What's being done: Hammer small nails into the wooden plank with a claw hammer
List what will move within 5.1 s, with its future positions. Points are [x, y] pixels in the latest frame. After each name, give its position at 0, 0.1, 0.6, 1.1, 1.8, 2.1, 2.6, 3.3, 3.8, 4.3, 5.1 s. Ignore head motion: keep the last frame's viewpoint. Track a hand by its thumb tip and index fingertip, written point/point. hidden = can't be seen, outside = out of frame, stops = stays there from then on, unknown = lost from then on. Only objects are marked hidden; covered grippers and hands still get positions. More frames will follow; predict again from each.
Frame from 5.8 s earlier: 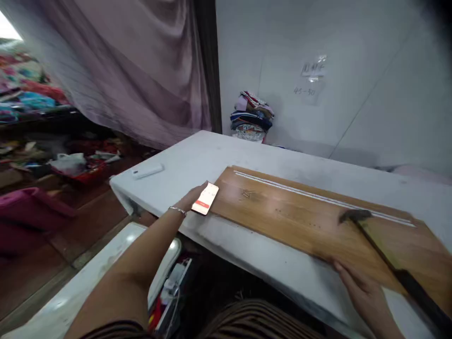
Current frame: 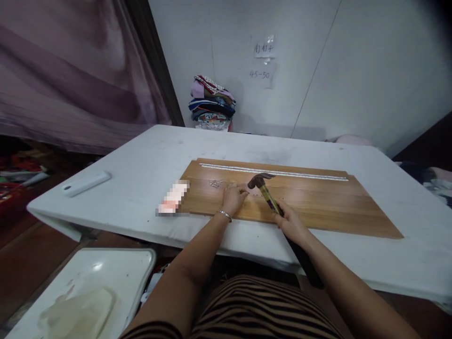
left hand: [247, 192]/[247, 192] [247, 192]/[248, 192] [247, 193]/[249, 192] [247, 193]/[248, 192] [247, 193]/[248, 192] [247, 193]/[248, 192] [247, 192]/[248, 192] [248, 193]/[249, 192] [233, 202]/[232, 205] stops

